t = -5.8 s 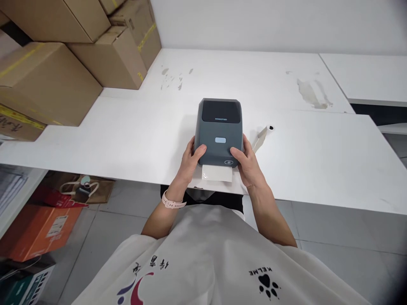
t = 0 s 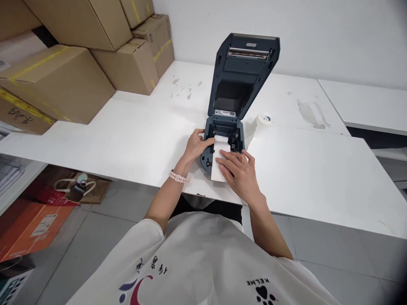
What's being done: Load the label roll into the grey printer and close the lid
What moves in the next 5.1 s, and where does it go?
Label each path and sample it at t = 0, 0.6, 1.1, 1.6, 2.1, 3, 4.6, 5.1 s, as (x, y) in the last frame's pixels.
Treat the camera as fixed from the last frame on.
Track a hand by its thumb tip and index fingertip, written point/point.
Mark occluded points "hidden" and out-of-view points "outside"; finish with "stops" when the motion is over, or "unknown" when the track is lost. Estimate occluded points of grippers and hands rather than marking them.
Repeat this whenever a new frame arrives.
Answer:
grey label printer with hinged lid: (227, 118) (227, 118) (228, 118) (229, 119) (228, 143) (227, 142) hidden (228, 116)
small narrow white paper roll: (221, 140) (222, 140) (223, 142) (223, 142) hidden hidden (246, 140) (272, 142)
left hand: (215, 139)/(208, 132) (216, 138)/(208, 132) (219, 163)/(203, 143) (204, 155)/(201, 145) (220, 151)/(212, 136) (215, 172)/(217, 189) unknown
right hand: (220, 165)/(216, 161) (222, 166)/(217, 162) (233, 153)/(231, 144) (312, 72)/(261, 74) (240, 157)/(229, 146) (230, 162)/(226, 152) (243, 149)/(234, 140) (270, 145)/(273, 133)

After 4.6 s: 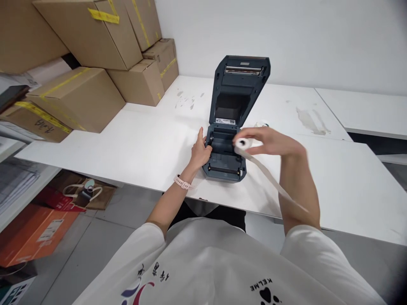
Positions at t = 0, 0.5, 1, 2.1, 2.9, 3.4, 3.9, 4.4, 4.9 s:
grey label printer with hinged lid: hidden (228, 125) hidden (226, 125) (226, 126) (228, 125) (227, 147) stops
wide white label roll: (260, 126) (260, 126) (266, 125) (221, 144) stops
small narrow white paper roll: (242, 145) (270, 147) stops
right hand: (241, 154)/(233, 145) (270, 151)/(272, 140) (260, 126)/(262, 117) (217, 165)/(213, 153) (235, 155)/(228, 145) (290, 94)/(255, 92) (244, 159)/(234, 148) (246, 162)/(236, 150) (239, 163)/(230, 156)

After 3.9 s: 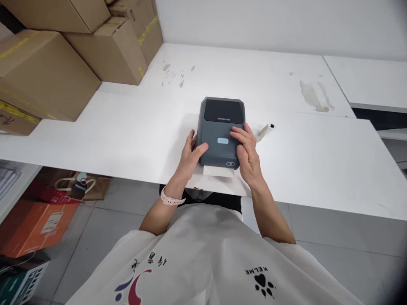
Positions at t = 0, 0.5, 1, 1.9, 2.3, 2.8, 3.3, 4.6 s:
grey label printer with hinged lid: (221, 132) (221, 134) (221, 135) (225, 132) (223, 105) stops
wide white label roll: (218, 129) (218, 129) (218, 129) (218, 129) (218, 129) (218, 126) (288, 85) (261, 110)
small narrow white paper roll: (270, 128) (270, 128) (270, 128) (270, 128) (270, 128) (270, 128) (270, 128) (218, 121)
left hand: (207, 141)/(195, 127) (198, 154)/(192, 151) (217, 171)/(213, 182) (198, 154)/(195, 132) (205, 133)/(198, 111) (204, 135)/(203, 116) stops
right hand: (241, 146)/(230, 134) (243, 149)/(232, 135) (235, 151)/(225, 142) (249, 161)/(259, 134) (256, 56)/outside (212, 135)/(209, 117) (269, 106)/(278, 59) (216, 123)/(211, 115)

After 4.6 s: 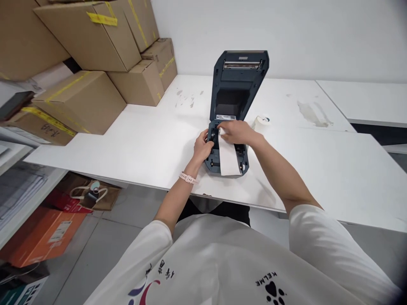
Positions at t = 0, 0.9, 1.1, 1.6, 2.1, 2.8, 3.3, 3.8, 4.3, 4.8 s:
grey label printer with hinged lid: (228, 119) (229, 121) (229, 121) (228, 119) (229, 122) (229, 142) (229, 143) (229, 142) (228, 124) (228, 120)
small narrow white paper roll: (225, 133) (224, 141) stops
left hand: (213, 145)/(211, 128) (219, 141)/(211, 127) (219, 141)/(211, 127) (224, 157)/(207, 141) (223, 164)/(207, 147) (224, 150)/(213, 135) (226, 173)/(222, 188) (213, 169)/(219, 186) (213, 142)/(209, 130) (211, 145)/(209, 123)
right hand: (224, 135)/(219, 129) (226, 165)/(220, 159) (227, 166)/(221, 160) (229, 167)/(224, 161) (276, 60)/(264, 52) (244, 151)/(231, 146) (244, 152)/(231, 147) (232, 163)/(230, 150) (266, 72)/(269, 38) (226, 136)/(219, 134)

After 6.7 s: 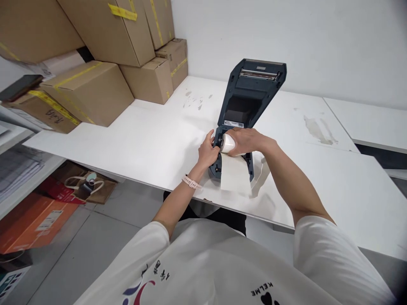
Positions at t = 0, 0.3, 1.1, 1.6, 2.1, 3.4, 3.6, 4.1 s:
grey label printer with hinged lid: (236, 125) (235, 126) (236, 128) (237, 128) (239, 128) (236, 149) stops
left hand: (216, 150)/(214, 130) (217, 149)/(214, 130) (217, 148)/(219, 133) (222, 155)/(215, 141) (224, 163)/(213, 148) (223, 164)/(214, 154) (222, 177)/(215, 183) (215, 175)/(215, 185)
right hand: (230, 154)/(226, 141) (226, 160)/(223, 147) (226, 172)/(221, 162) (226, 174)/(222, 164) (314, 66)/(284, 65) (247, 167)/(262, 151) (248, 165)/(259, 152) (239, 164)/(234, 160)

